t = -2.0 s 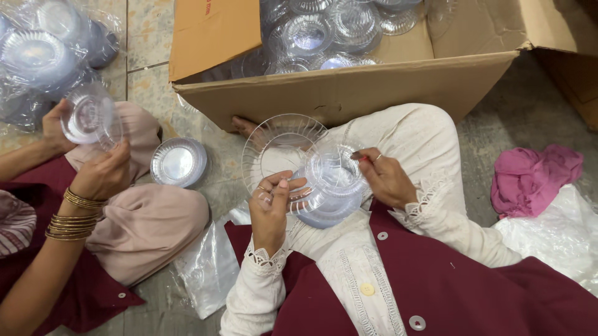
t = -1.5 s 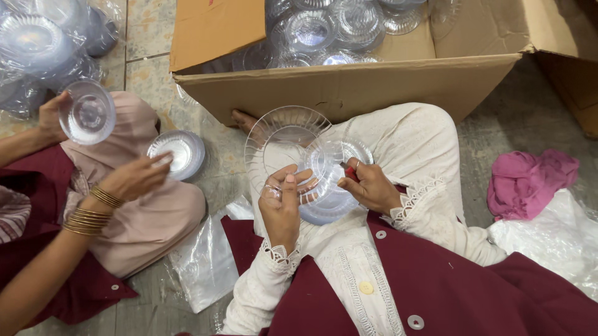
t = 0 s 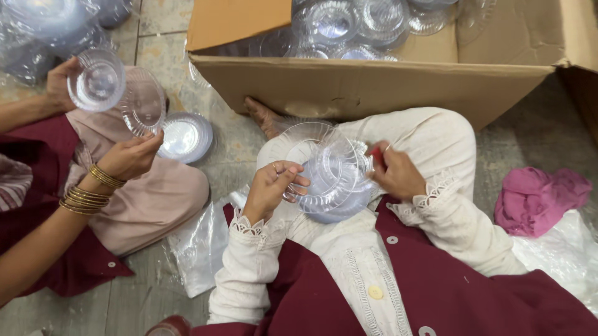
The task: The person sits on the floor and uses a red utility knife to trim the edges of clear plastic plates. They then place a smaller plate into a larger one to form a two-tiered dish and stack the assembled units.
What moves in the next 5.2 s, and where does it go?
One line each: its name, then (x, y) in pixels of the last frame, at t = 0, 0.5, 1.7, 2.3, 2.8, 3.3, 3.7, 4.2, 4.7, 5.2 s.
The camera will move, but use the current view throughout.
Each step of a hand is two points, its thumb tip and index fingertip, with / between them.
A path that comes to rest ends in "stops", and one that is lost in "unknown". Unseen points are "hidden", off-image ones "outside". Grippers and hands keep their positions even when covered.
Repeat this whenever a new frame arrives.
red utility knife: (377, 156) (369, 175) (362, 183) (353, 201) (402, 164) (412, 154) (399, 143) (439, 148) (407, 150) (436, 134)
clear ribbed plastic plate: (318, 166) (315, 160) (313, 165) (286, 143) (302, 124) stops
clear ribbed plastic plate: hidden hidden hidden hidden hidden (341, 170) (348, 170) (381, 138) (342, 162) (303, 157)
left hand: (294, 169)/(301, 171) (297, 169)/(304, 167) (301, 180)/(307, 174) (277, 163)/(267, 159) (321, 136)/(301, 133) (316, 147)/(314, 144) (314, 152)/(312, 157) (331, 165)/(313, 145) (308, 159)/(317, 158) (262, 155)/(278, 150)
right hand: (363, 171)/(372, 153) (353, 199)/(374, 180) (347, 195)/(365, 185) (344, 213)/(356, 201) (383, 170)/(401, 175) (391, 159)/(407, 166) (377, 159)/(393, 151) (419, 141)/(417, 148) (388, 153)/(391, 153) (419, 141)/(429, 134)

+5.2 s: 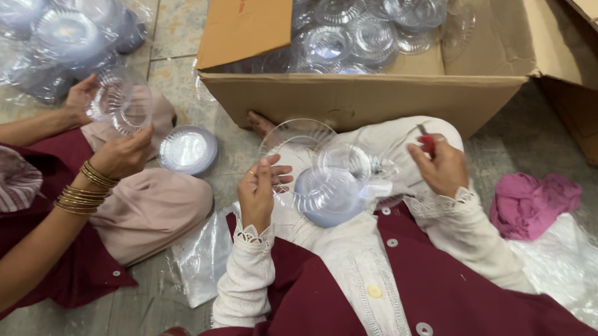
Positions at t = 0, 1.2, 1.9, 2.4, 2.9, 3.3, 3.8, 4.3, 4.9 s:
red utility knife: (427, 142) (369, 168) (393, 145) (378, 165) (363, 187) (360, 181) (366, 179) (367, 181) (366, 191)
clear ribbed plastic plate: (303, 164) (308, 159) (309, 180) (311, 189) (314, 213) (312, 202) (312, 192) (311, 181) (316, 178)
left hand: (264, 163)/(279, 158) (301, 181)/(303, 170) (289, 185)/(293, 173) (285, 190)/(292, 182) (289, 204)/(299, 199) (288, 196)/(297, 188) (287, 188)/(294, 180) (289, 184)/(296, 174) (294, 189)/(297, 178)
right hand: (411, 149)/(421, 142) (355, 175)/(354, 177) (392, 152)/(380, 147) (368, 161)/(359, 154) (372, 229)/(365, 191) (372, 219)/(367, 188) (365, 220)/(367, 185) (363, 211)/(365, 181) (354, 212)/(367, 191)

